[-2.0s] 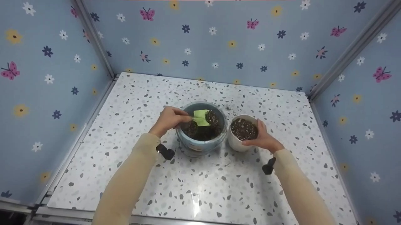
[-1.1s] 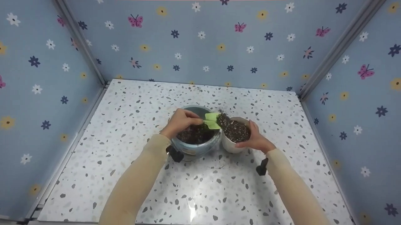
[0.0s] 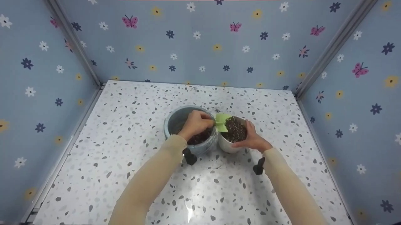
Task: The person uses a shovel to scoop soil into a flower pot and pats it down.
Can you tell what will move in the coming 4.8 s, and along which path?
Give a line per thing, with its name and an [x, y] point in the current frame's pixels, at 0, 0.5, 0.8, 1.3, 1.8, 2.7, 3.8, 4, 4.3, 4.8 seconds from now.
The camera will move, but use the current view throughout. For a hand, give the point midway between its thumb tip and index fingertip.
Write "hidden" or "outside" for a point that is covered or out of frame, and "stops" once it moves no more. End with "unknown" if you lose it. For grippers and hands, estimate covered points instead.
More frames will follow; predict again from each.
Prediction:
small green shovel with wooden handle: [219, 122] [221, 123] [221, 122] [226, 126] [225, 123] [225, 123] [189, 116] [196, 122] [201, 125] [192, 129]
left hand: [209, 119] [210, 117] [212, 116] [217, 122] [214, 122] [214, 117] [176, 113] [183, 119] [190, 123] [183, 125]

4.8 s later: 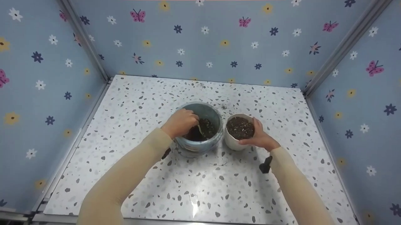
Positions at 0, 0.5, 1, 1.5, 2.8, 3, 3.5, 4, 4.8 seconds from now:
small green shovel with wooden handle: [199, 126] [195, 119] [189, 128] [192, 131] [197, 130] [196, 127] [193, 123] [192, 118] [213, 110]
left hand: [190, 122] [185, 118] [182, 123] [183, 126] [187, 127] [186, 125] [184, 121] [183, 116] [204, 108]

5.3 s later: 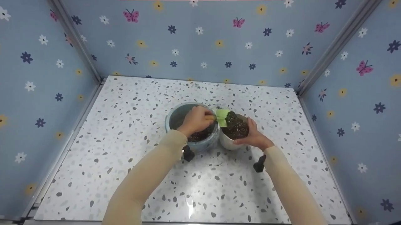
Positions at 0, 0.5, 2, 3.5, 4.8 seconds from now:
small green shovel with wooden handle: [219, 117] [218, 117] [225, 123] [196, 117] [190, 120]
left hand: [210, 115] [209, 114] [215, 118] [187, 113] [178, 117]

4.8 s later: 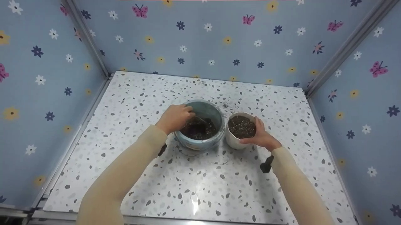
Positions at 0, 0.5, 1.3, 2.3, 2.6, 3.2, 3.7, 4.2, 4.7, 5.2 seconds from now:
small green shovel with wooden handle: [197, 117] [190, 123] [188, 128] [198, 129] [198, 128] [197, 127] [196, 122] [198, 114] [221, 117] [231, 121]
left hand: [185, 115] [180, 120] [179, 122] [190, 124] [189, 124] [188, 124] [187, 119] [190, 112] [212, 115] [222, 119]

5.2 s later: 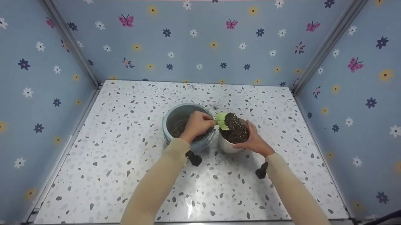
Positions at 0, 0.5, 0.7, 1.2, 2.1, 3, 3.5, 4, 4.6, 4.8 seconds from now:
small green shovel with wooden handle: [219, 121] [226, 124] [227, 124] [224, 124] [199, 116] [179, 122] [184, 133] [187, 132] stops
left hand: [210, 120] [216, 120] [218, 121] [214, 120] [187, 116] [173, 118] [172, 126] [175, 128] [181, 129] [180, 129]

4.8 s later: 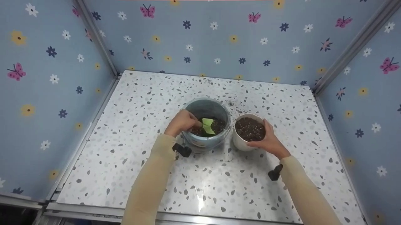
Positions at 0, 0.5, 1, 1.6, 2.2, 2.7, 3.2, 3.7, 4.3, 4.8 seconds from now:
small green shovel with wooden handle: [204, 125] [202, 123] [201, 121] [205, 113] [229, 119] [232, 118] [235, 118] [237, 114] [208, 107] [207, 111]
left hand: [196, 123] [194, 120] [192, 118] [196, 111] [220, 116] [223, 114] [226, 114] [225, 111] [198, 105] [192, 108]

